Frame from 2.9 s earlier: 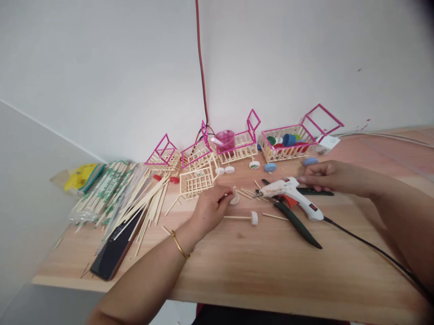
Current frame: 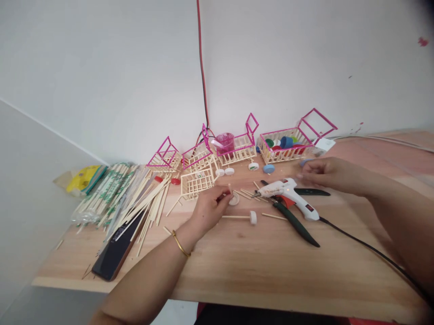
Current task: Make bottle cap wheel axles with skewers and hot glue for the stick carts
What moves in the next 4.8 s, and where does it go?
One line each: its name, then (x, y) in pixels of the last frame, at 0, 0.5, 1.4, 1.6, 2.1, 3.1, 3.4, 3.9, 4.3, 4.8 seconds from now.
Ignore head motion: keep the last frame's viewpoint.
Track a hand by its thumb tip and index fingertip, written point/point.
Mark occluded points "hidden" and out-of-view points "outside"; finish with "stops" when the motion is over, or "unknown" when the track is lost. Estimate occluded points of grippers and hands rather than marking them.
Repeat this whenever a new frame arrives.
large stick cart with blue wheels holding bottle caps: (286, 146) (286, 146) (286, 146) (286, 146) (286, 146) (300, 139) (301, 146) stops
stick cart with white wheels holding pink cup: (235, 151) (235, 151) (235, 151) (235, 151) (235, 151) (235, 151) (234, 149) (246, 148) (254, 148) (251, 149)
right hand: (294, 176)/(314, 182) (257, 189)/(263, 191) (232, 193)/(238, 196) (232, 193)/(237, 197) (232, 196)/(235, 199) (279, 154)/(281, 158) (249, 153)/(249, 149) (254, 149)/(263, 148) (263, 149)/(273, 148) (264, 154)/(266, 146)

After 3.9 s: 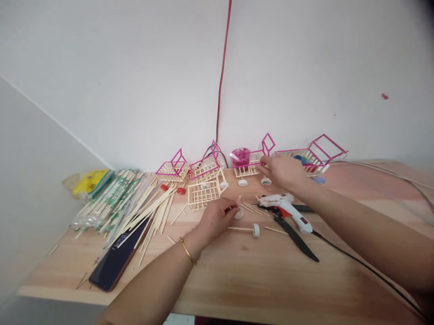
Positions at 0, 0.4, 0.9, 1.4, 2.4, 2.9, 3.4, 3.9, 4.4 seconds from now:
stick cart with white wheels holding pink cup: (250, 164) (258, 165) (255, 165) (259, 168) stops
left hand: (237, 209)/(239, 214) (238, 209)/(239, 213) (238, 209)/(239, 214) (239, 210)/(240, 211) (239, 214)/(231, 198) (239, 222)/(242, 202) (240, 228)/(242, 205) (243, 232)/(242, 207) (246, 232)/(243, 209)
right hand: (258, 166)/(265, 165) (266, 166)/(275, 166) (267, 171)/(269, 164) (241, 207)/(238, 209) (248, 194)/(247, 196) (253, 205)/(248, 205) (253, 209)/(249, 208) (249, 210)/(251, 212) (248, 209)/(255, 213)

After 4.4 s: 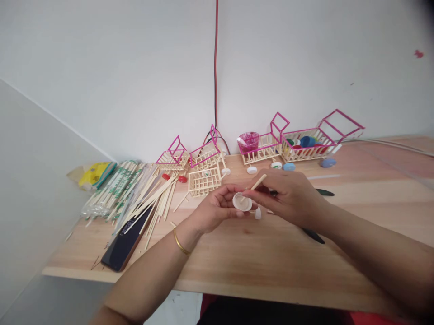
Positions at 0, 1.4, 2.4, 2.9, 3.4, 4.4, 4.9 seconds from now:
left hand: (246, 216)/(244, 194) (247, 209)/(250, 199) (242, 204)/(245, 200) (243, 205)/(246, 202) (244, 206)/(246, 204) stops
right hand: (247, 193)/(255, 197) (245, 200)/(255, 203) (241, 216)/(235, 197) (241, 215)/(236, 199) (241, 223)/(232, 198) (241, 217)/(231, 198) (242, 218)/(224, 192)

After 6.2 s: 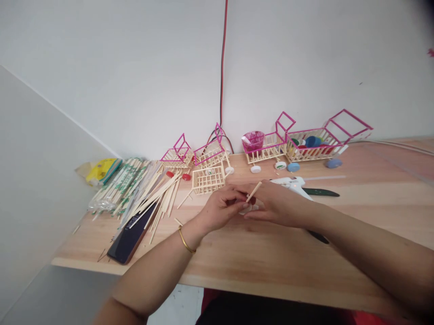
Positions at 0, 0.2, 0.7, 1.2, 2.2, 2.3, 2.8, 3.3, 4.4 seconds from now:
white bottle cap with skewer: (246, 206) (246, 206) (248, 205) (249, 206) (246, 204) (246, 203) (244, 198) (245, 194) (248, 199)
left hand: (250, 205)/(252, 205) (250, 204)/(252, 206) (251, 207)/(252, 206) (251, 209)/(252, 208) (248, 204)/(250, 206) (247, 203)/(249, 207) (248, 205)/(250, 200) (247, 207)/(245, 191) (249, 209)/(250, 192)

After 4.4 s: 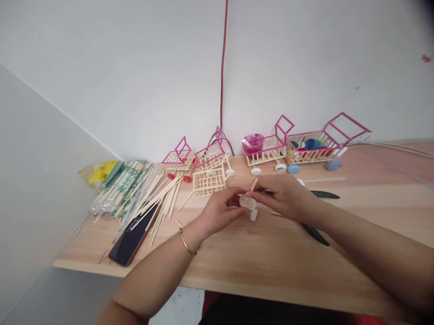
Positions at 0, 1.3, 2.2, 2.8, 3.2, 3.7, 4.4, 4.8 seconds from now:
white bottle cap with skewer: (248, 200) (244, 197) (247, 199) (248, 203) (247, 202) (255, 191) (243, 200) (242, 202)
left hand: (250, 211)/(250, 194) (250, 208)/(245, 188) (249, 210)/(249, 193) (242, 203)/(246, 194) (240, 197)/(243, 193) (241, 199)/(239, 181) (244, 199)/(245, 200) (243, 200)/(245, 201)
right hand: (249, 193)/(257, 198) (251, 204)/(245, 205) (252, 196)/(250, 197) (247, 200)/(248, 203) (247, 200)/(249, 205) (257, 187)/(264, 193) (284, 138)/(268, 158) (260, 169)/(257, 170)

